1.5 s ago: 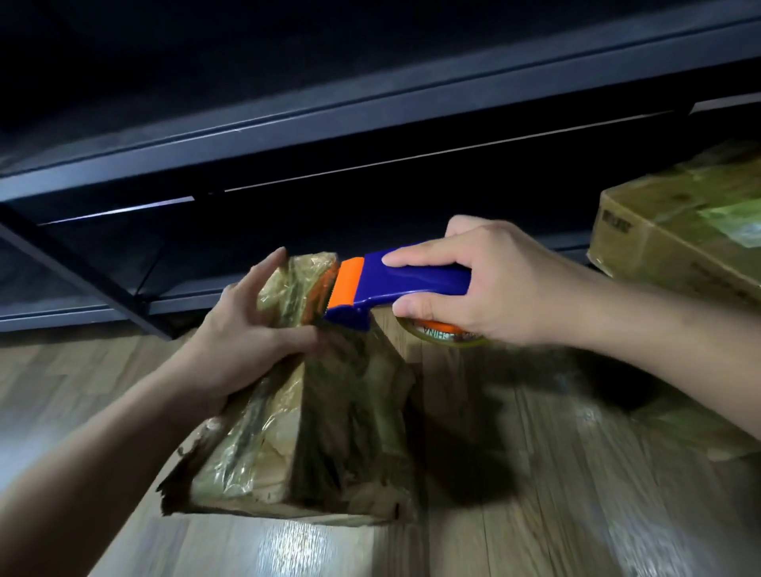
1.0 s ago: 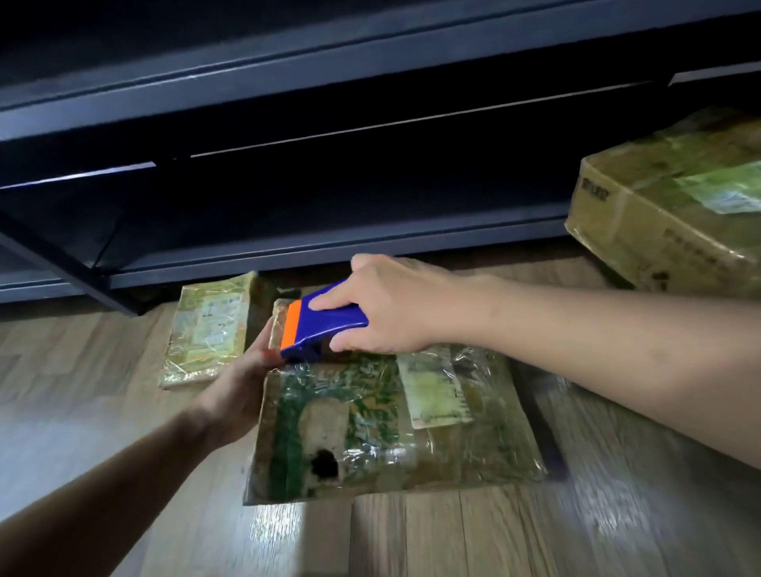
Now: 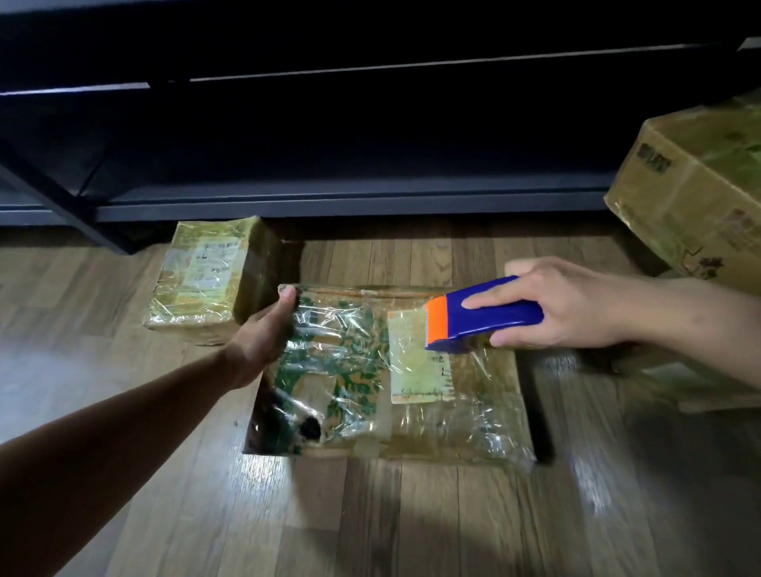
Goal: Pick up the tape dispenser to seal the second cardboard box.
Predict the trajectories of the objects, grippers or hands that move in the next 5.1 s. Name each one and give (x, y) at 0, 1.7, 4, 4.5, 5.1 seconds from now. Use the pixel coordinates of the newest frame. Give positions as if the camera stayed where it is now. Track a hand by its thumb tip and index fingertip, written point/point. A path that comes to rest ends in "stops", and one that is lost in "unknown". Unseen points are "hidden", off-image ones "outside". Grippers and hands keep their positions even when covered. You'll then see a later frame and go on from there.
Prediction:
blue and orange tape dispenser: (482, 315) (575, 322) hidden hidden (282, 122)
taped cardboard box with green tree print: (390, 375) (400, 370) hidden hidden (296, 327)
left hand: (296, 289)/(322, 308) (548, 388)/(498, 295) unknown
right hand: (490, 339)/(456, 297) (585, 352)/(545, 307) unknown

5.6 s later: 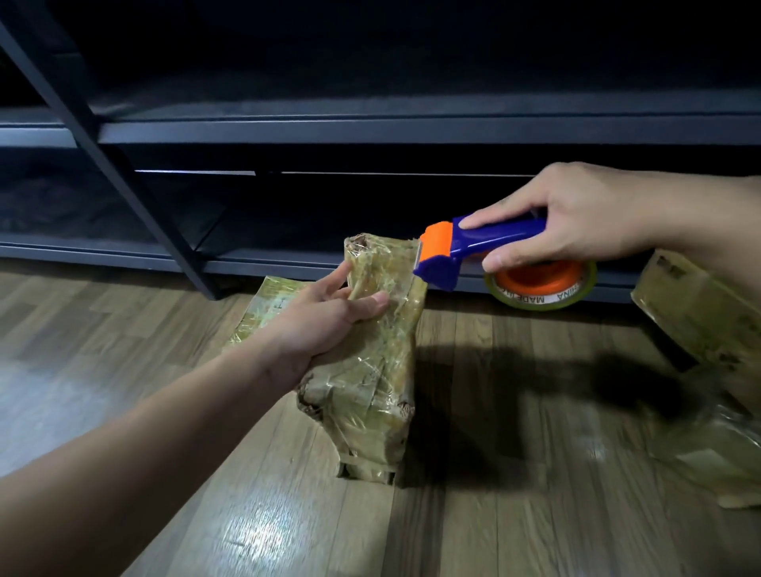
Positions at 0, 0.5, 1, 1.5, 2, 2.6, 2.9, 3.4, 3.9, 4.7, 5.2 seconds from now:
blue and orange tape dispenser: (499, 252) (499, 278) (498, 234) (421, 333) (451, 374) (526, 403) (535, 363) (532, 376) (532, 377) (567, 386) (636, 393)
taped cardboard box with green tree print: (369, 357) (356, 355) (415, 356) (479, 426) (447, 458) (471, 426) (466, 429) (474, 437) (473, 431) stops
left hand: (389, 303)/(364, 260) (387, 287)/(354, 255) (411, 292)/(373, 212) (411, 386)/(408, 341) (381, 413)/(380, 367) (407, 405)/(393, 362) (400, 406)/(397, 373) (420, 401)/(401, 348) (529, 461)/(488, 368) (528, 462)/(486, 369) (566, 450)/(513, 361)
right hand: (489, 264)/(447, 225) (493, 305)/(456, 236) (496, 236)/(449, 183) (424, 326)/(391, 324) (470, 380)/(427, 351) (540, 408)/(494, 376) (541, 369)/(501, 336) (542, 381)/(497, 355) (531, 389)/(495, 353) (577, 409)/(562, 370) (647, 412)/(623, 375)

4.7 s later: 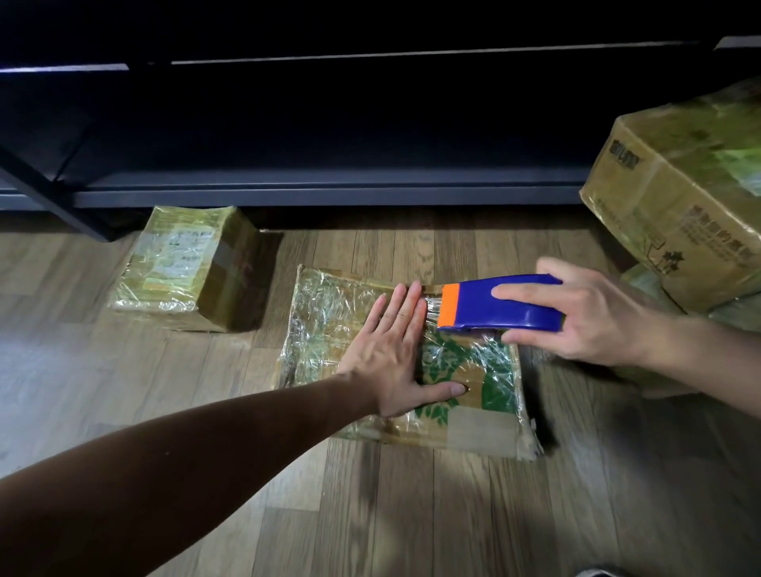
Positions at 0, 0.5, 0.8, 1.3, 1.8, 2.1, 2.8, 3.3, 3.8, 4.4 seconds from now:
blue and orange tape dispenser: (499, 307) (573, 307) (544, 304) (435, 301) (492, 327) (478, 328) (478, 326) (471, 248) (351, 97) (322, 110)
taped cardboard box with green tree print: (404, 363) (405, 360) (397, 359) (302, 349) (310, 344) (307, 342) (309, 342) (324, 321) (336, 282) (291, 291)
left hand: (460, 387)/(420, 294) (498, 372)/(448, 281) (520, 370)/(446, 287) (421, 351)/(353, 289) (418, 345)/(370, 284) (422, 353)/(385, 287) (415, 341)/(394, 346) (398, 270)/(379, 295) (286, 199)/(307, 212) (347, 200)/(308, 124)
right hand: (507, 333)/(496, 289) (582, 327)/(561, 287) (547, 322)/(532, 286) (440, 322)/(423, 276) (506, 350)/(482, 302) (493, 358)/(468, 307) (485, 351)/(464, 303) (470, 257)/(450, 214) (260, 96)/(270, 74) (247, 100)/(253, 76)

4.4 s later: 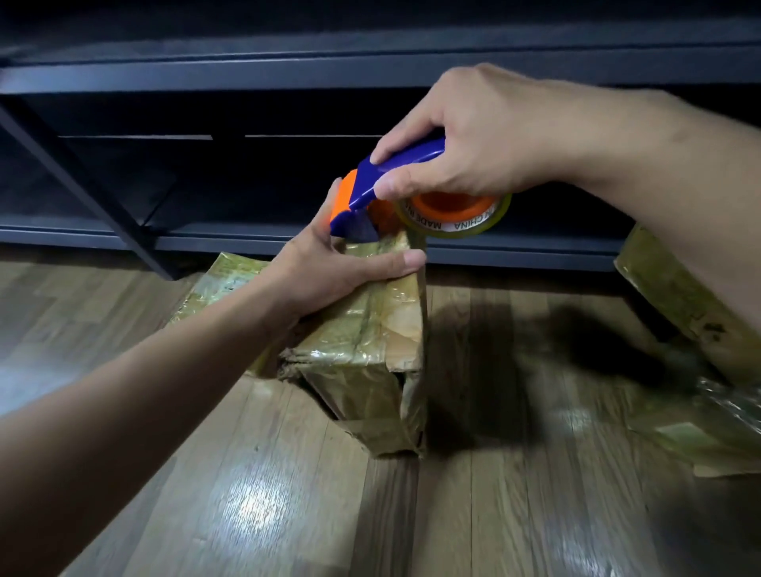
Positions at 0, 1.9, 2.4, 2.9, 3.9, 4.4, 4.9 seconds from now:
blue and orange tape dispenser: (414, 190) (526, 212) (571, 297) (604, 358) (481, 376) stops
taped cardboard box with green tree print: (363, 333) (364, 324) (352, 321) (403, 347) (423, 388) stops
left hand: (423, 260)/(388, 196) (451, 283)/(380, 177) (420, 267)/(347, 174) (332, 310)/(334, 257) (357, 453)/(377, 406) (300, 477)/(334, 447) (340, 467)/(370, 434)
right hand: (363, 183)/(360, 163) (457, 228)/(447, 207) unknown

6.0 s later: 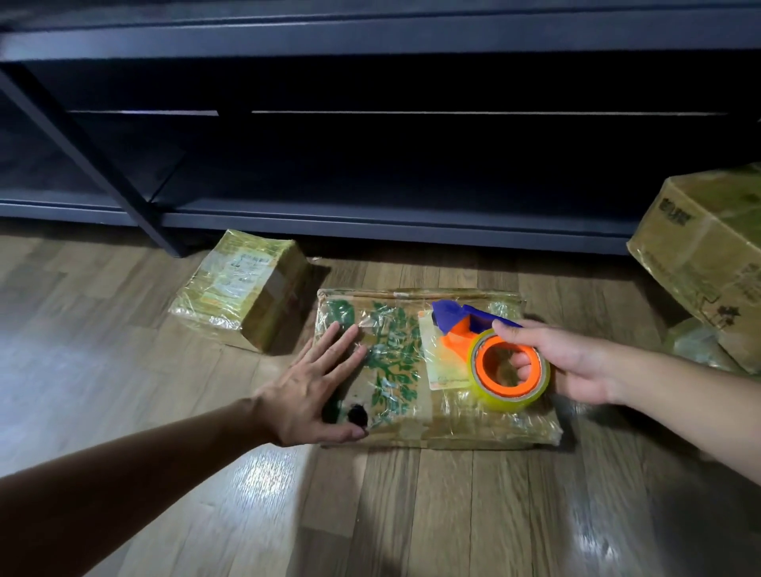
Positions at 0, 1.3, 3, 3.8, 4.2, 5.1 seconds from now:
blue and orange tape dispenser: (491, 353) (395, 326) (441, 393) (546, 410) (507, 396) (576, 393)
taped cardboard box with green tree print: (428, 369) (465, 398) (493, 364) (499, 360) (477, 353) (455, 352)
left hand: (364, 431)/(364, 339) (380, 350)/(359, 337) (441, 318)/(402, 283) (461, 342)/(413, 325) (421, 324)/(404, 333) (401, 326)/(378, 335)
right hand: (490, 329)/(483, 341) (358, 305)/(384, 308) (435, 421)/(413, 373) (548, 434)/(509, 383) (508, 413)/(476, 372) (593, 423)/(544, 377)

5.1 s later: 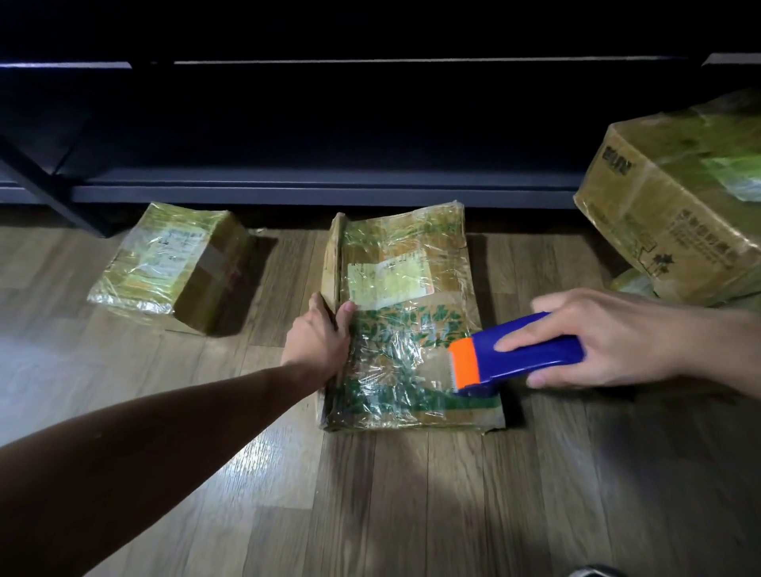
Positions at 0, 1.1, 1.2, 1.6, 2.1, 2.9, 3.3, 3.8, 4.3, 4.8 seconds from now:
blue and orange tape dispenser: (515, 353) (392, 298) (356, 319) (269, 342) (365, 309) (354, 362) (349, 379) (451, 356) (413, 349) (439, 348)
taped cardboard box with green tree print: (407, 319) hidden hidden hidden (320, 303) (369, 314) (393, 320) (394, 324) (385, 306) (388, 306)
right hand: (530, 382)/(485, 340) (362, 334)/(332, 294) (339, 346)/(311, 310) (259, 365)/(231, 317) (360, 344)/(314, 292) (354, 396)/(314, 336) (351, 400)/(314, 360) (457, 386)/(416, 336) (414, 369)/(386, 327) (451, 371)/(414, 329)

